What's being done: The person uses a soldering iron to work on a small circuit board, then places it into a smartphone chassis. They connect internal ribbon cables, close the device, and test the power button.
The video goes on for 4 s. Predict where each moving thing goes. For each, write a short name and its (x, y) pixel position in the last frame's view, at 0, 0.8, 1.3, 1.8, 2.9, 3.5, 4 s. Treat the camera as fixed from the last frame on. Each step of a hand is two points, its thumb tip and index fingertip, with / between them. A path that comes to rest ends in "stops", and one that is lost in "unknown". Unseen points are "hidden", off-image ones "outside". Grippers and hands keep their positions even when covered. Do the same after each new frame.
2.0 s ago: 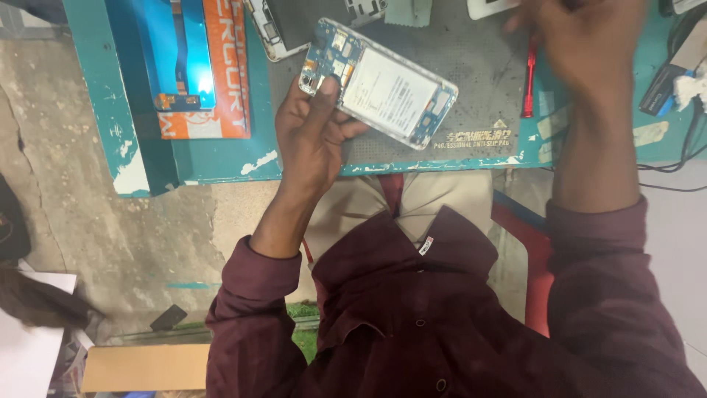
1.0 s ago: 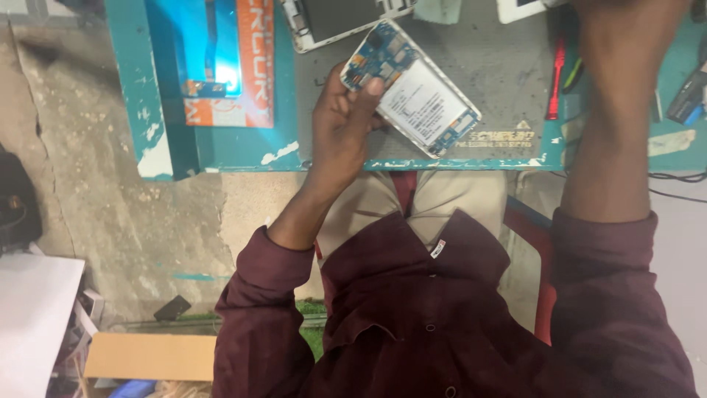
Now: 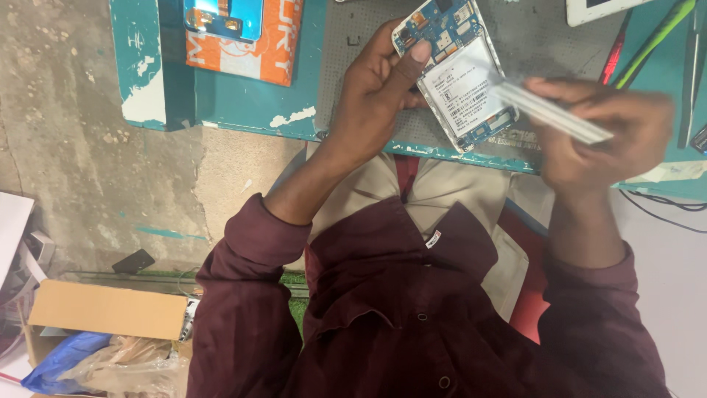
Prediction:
white smartphone with open back: (455, 71) (455, 56) (463, 66) (463, 73) (463, 76) (466, 83) (459, 70)
grey and white Lava battery: (547, 113) (482, 75) (481, 80) (480, 88) (474, 86) (477, 90) (464, 78)
left hand: (421, 50)/(435, 21) (416, 52)/(422, 15) (437, 81)/(431, 36) (436, 89)/(432, 58) (447, 97)/(437, 57) (447, 109)/(430, 60) (413, 64)/(411, 16)
right hand: (543, 86)/(594, 87) (476, 126)/(526, 57) (470, 123)/(522, 64) (468, 129)/(528, 70) (479, 118)/(484, 77) (473, 107)/(487, 79) (482, 131)/(519, 57)

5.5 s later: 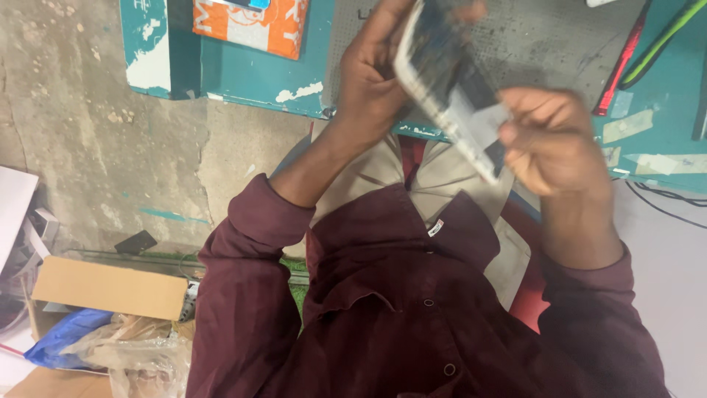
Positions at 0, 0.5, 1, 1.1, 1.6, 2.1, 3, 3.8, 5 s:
white smartphone with open back: (453, 88) (488, 83) (486, 115) (495, 120) (494, 121) (494, 117) (412, 256) stops
left hand: (441, 77)/outside (455, 63)/(439, 30) (481, 107)/(493, 86) (483, 114)/(494, 97) (488, 117)/(495, 101) (495, 117)/(499, 96) (418, 228)/(425, 221) (413, 223)/(419, 228) (415, 226)/(419, 228)
right hand: (506, 125)/(481, 100) (494, 137)/(530, 89) (498, 139)/(518, 116) (504, 141)/(522, 120) (522, 122)/(523, 118) (528, 112)/(527, 109) (440, 254)/(431, 245) (439, 261)/(431, 254) (437, 262)/(431, 254)

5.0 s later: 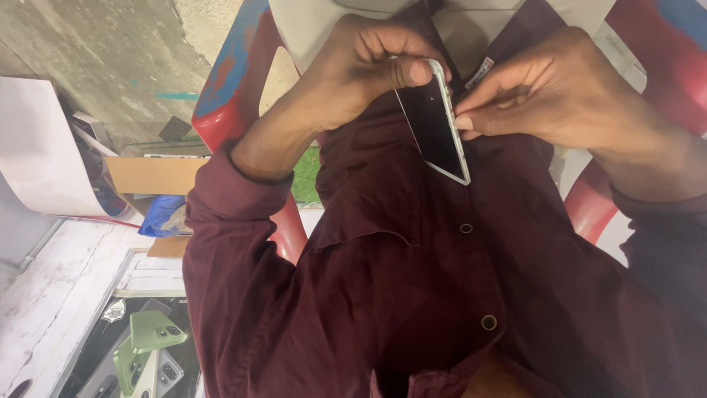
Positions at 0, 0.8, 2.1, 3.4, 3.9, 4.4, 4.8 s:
left hand: (429, 68)/(440, 69) (428, 77)/(436, 77) (432, 84)/(441, 86) (432, 74)/(442, 79) stops
right hand: (470, 118)/(461, 105) (471, 128)/(456, 114) (470, 134)/(460, 124) (469, 129)/(463, 118) stops

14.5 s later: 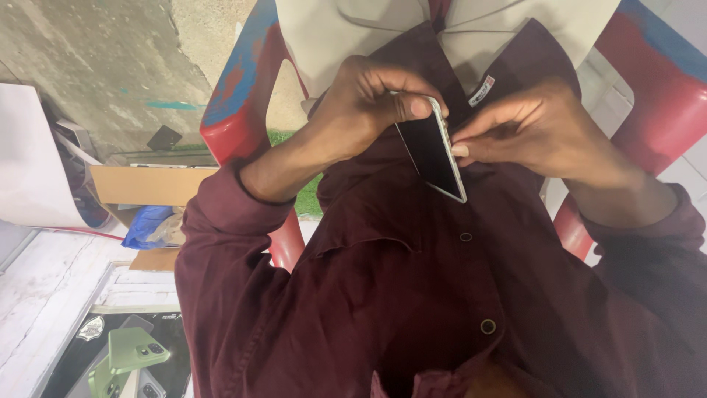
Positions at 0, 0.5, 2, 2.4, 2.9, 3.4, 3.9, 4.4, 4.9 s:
white smartphone with open back: (430, 147) (431, 124) outside outside outside outside outside outside outside
left hand: (430, 107)/(438, 106) (419, 77)/(433, 71) outside outside outside outside outside outside outside
right hand: (466, 148)/(458, 141) (456, 153)/(449, 129) outside outside outside outside outside outside outside

